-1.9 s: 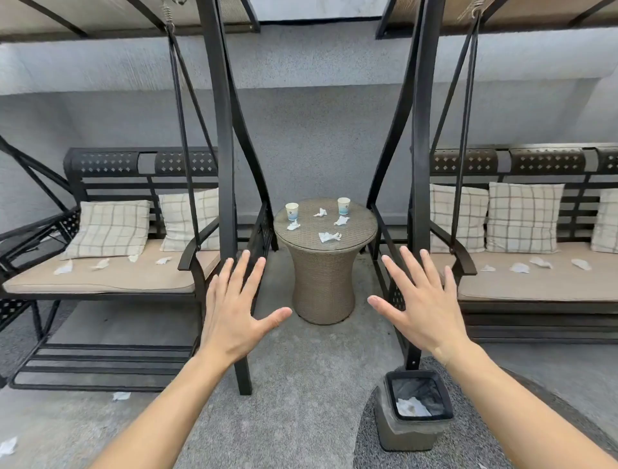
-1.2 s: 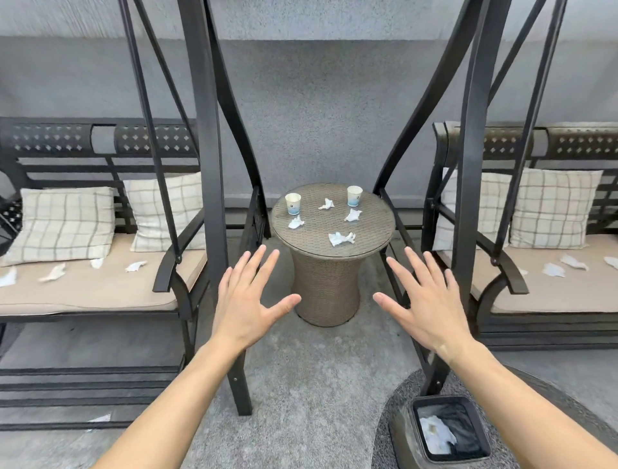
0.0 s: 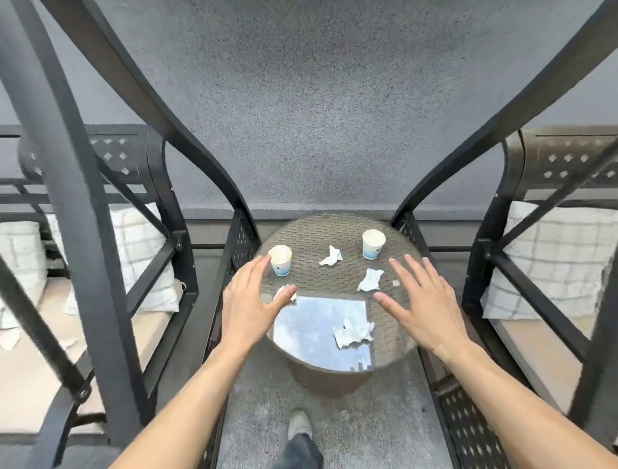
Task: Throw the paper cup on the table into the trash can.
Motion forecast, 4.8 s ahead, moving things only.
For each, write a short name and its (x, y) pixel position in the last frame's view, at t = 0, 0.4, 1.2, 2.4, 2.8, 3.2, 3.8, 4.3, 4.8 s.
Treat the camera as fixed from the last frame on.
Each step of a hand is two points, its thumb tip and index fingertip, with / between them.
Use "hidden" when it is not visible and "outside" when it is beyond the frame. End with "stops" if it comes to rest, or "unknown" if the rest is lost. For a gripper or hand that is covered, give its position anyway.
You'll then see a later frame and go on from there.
paper cup with stained inside: (280, 259) (280, 259) (280, 258) (357, 260) (419, 321) outside outside outside outside
white and blue paper cup: (373, 244) (373, 244) (372, 243) (403, 268) (468, 366) outside outside outside outside
left hand: (291, 283)/(267, 253) (283, 249)/(262, 228) (292, 260)/(274, 236) (360, 268)/(365, 239) (415, 332)/(443, 304) outside outside outside outside
right hand: (376, 289)/(392, 255) (354, 255)/(369, 235) (368, 245)/(382, 226) (393, 271)/(411, 245) (451, 367)/(495, 344) outside outside outside outside

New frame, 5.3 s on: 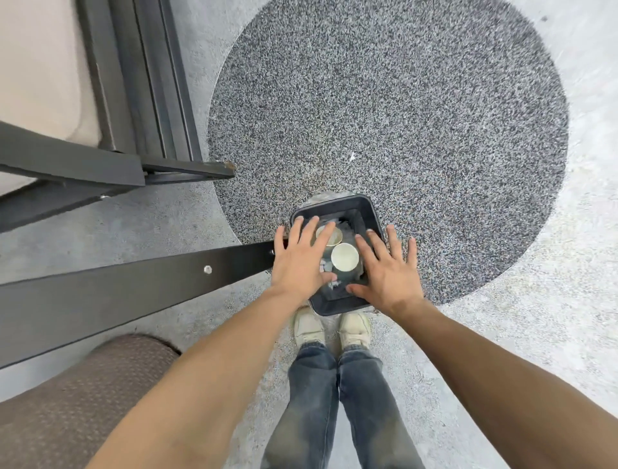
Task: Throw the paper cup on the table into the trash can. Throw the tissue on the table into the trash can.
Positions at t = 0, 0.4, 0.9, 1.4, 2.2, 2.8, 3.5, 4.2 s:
left hand: (336, 271)/(328, 218) (306, 321)/(213, 130) unknown
right hand: (346, 283)/(361, 232) (319, 317)/(362, 134) unknown

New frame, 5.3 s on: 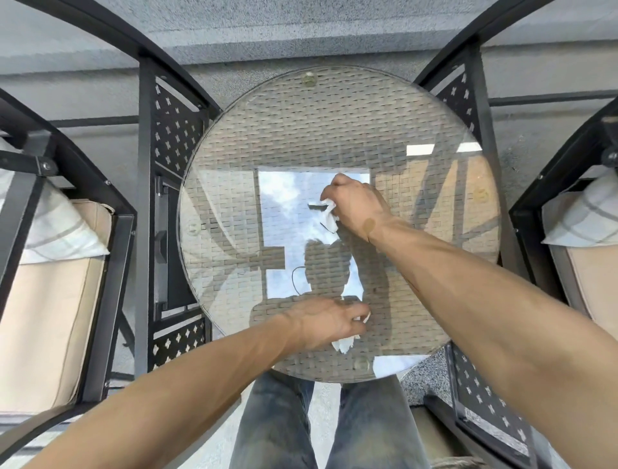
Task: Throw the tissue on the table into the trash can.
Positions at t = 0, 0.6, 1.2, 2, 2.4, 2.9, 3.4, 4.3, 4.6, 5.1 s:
flat crumpled white tissue: (326, 220) (397, 224) (500, 282) outside outside outside outside outside outside hidden
twisted white tissue: (325, 210) (397, 224) (500, 283) outside outside outside outside outside outside hidden
large crumpled white tissue: (348, 336) (345, 273) (407, 250) outside outside outside outside outside outside hidden
left hand: (320, 324)/(356, 322) (334, 270)/(349, 262) (412, 264)/(427, 255) outside outside outside outside outside outside outside
right hand: (348, 211)/(325, 195) (411, 221)/(399, 206) (509, 302)/(508, 272) outside outside outside outside outside outside outside

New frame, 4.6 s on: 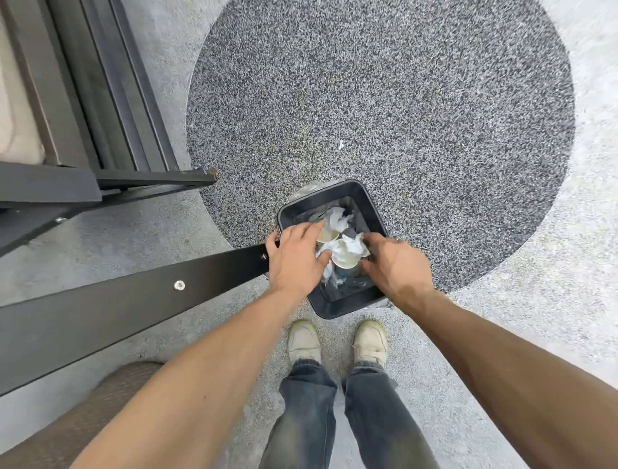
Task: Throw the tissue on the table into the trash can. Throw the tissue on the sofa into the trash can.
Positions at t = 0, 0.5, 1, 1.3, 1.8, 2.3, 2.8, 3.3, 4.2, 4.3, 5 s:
left hand: (327, 247)/(319, 218) (341, 240)/(316, 135) unknown
right hand: (363, 256)/(368, 232) (441, 265)/(494, 127) unknown

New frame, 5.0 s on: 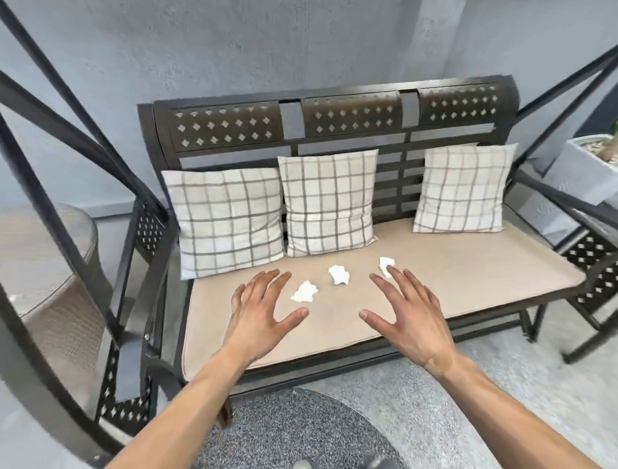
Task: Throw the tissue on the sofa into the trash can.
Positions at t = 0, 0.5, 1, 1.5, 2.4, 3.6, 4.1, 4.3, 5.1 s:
narrow crumpled white tissue: (259, 302) (259, 302) (259, 302) (259, 302) (259, 302) (283, 256) (271, 226) (259, 236) outside
wide crumpled white tissue: (304, 291) (304, 291) (304, 291) (304, 291) (287, 285) (283, 257) (270, 227) (259, 237) outside
ragged white tissue: (339, 275) (339, 275) (339, 275) (339, 275) (347, 268) (349, 240) (326, 206) (314, 207) (97, 466)
small folded white tissue: (386, 265) (386, 265) (386, 265) (386, 265) (386, 265) (352, 241) (329, 206) (318, 207) outside
left hand: (305, 307)/(289, 271) (336, 248)/(313, 230) (313, 278)/(291, 266) (310, 302)/(306, 282) (290, 288)/(287, 288) (281, 261)/(283, 254) (272, 231)/(273, 222) (264, 240)/(263, 232) outside
right hand: (365, 308)/(374, 271) (386, 244)/(385, 222) (372, 272)/(369, 253) (343, 285)/(343, 268) (352, 271)/(353, 270) (353, 239)/(349, 237) (330, 204)/(326, 200) (319, 203)/(315, 201) (107, 450)/(98, 450)

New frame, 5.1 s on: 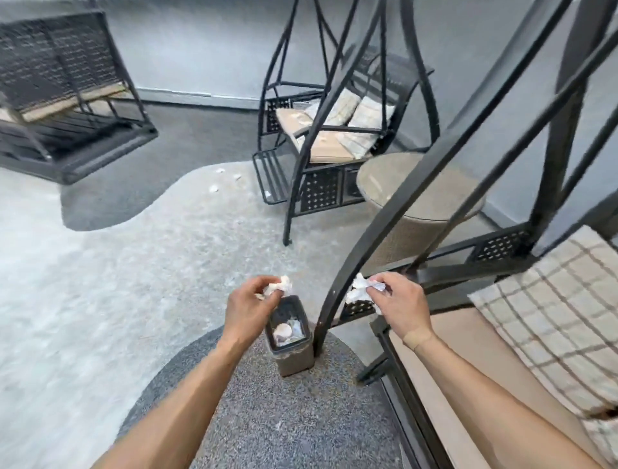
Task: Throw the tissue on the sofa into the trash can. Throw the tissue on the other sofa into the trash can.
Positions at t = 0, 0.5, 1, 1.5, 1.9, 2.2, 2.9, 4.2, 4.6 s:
narrow crumpled white tissue: (277, 286) (209, 276) (236, 246) (257, 249) (258, 273) (269, 301) (275, 317) hidden hidden
wide crumpled white tissue: (277, 286) (208, 275) (236, 245) (257, 249) (259, 275) (270, 304) (275, 319) hidden hidden
ragged white tissue: (362, 289) (288, 270) (285, 246) (294, 250) (290, 275) (289, 305) (288, 321) hidden hidden
small folded white tissue: (364, 290) (282, 268) (281, 238) (292, 242) (288, 268) (288, 299) (287, 316) hidden hidden
left hand: (281, 291)/(282, 281) (211, 279)/(210, 272) (237, 250)/(235, 244) (256, 251)/(255, 248) (257, 277)/(257, 275) (268, 306)/(268, 304) (275, 320)/(273, 320) (202, 180)/(187, 169) (160, 175)/(146, 164)
right hand: (370, 291)/(369, 286) (290, 268)/(291, 265) (286, 243)/(287, 241) (297, 249)/(296, 244) (293, 274)/(292, 270) (294, 304)/(293, 301) (293, 324)/(294, 317) (246, 169)/(248, 153) (205, 168)/(208, 150)

